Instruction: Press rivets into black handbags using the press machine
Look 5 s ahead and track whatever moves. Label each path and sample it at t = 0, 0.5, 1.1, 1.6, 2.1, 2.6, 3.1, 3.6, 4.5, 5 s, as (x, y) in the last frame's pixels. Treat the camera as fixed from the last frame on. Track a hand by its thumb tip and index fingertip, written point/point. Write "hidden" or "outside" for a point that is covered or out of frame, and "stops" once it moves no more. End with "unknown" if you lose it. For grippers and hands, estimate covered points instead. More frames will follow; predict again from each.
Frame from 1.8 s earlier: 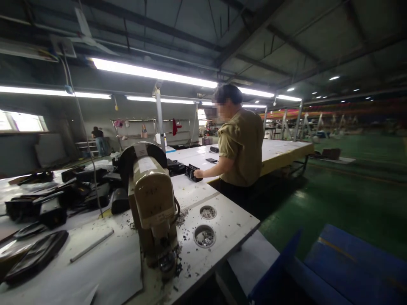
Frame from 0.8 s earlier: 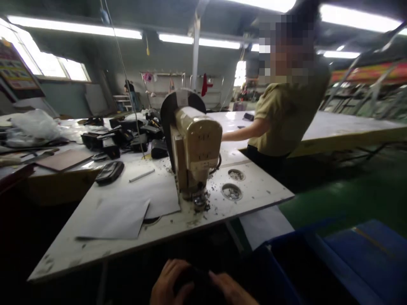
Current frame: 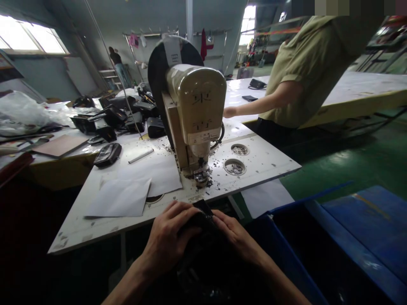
black handbag with plastic-wrapped handles: (207, 259) (204, 229) (197, 206) (196, 192) (199, 187) stops
left hand: (197, 224)/(202, 215) (201, 202)/(205, 194) (198, 181)/(202, 175) (196, 174)/(199, 167) (197, 171)/(198, 166) (193, 174)/(196, 170) (194, 172)/(192, 170) (191, 174)/(190, 175) (191, 175)/(193, 172) (194, 173)/(196, 168)
right hand: (213, 216)/(204, 220) (215, 194)/(210, 208) (210, 185)/(205, 200) (208, 177)/(208, 193) (208, 175)/(207, 191) (210, 174)/(205, 187) (211, 172)/(205, 183) (211, 170)/(207, 182) (210, 171)/(207, 183) (209, 175)/(208, 185)

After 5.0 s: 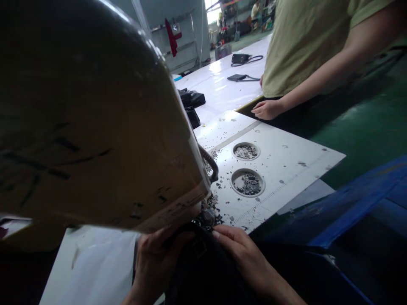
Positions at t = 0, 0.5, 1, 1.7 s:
black handbag with plastic-wrapped handles: (203, 271) outside hidden hidden
left hand: (186, 230)/(189, 220) outside/(205, 294) unknown
right hand: (212, 229)/(214, 248) outside unknown

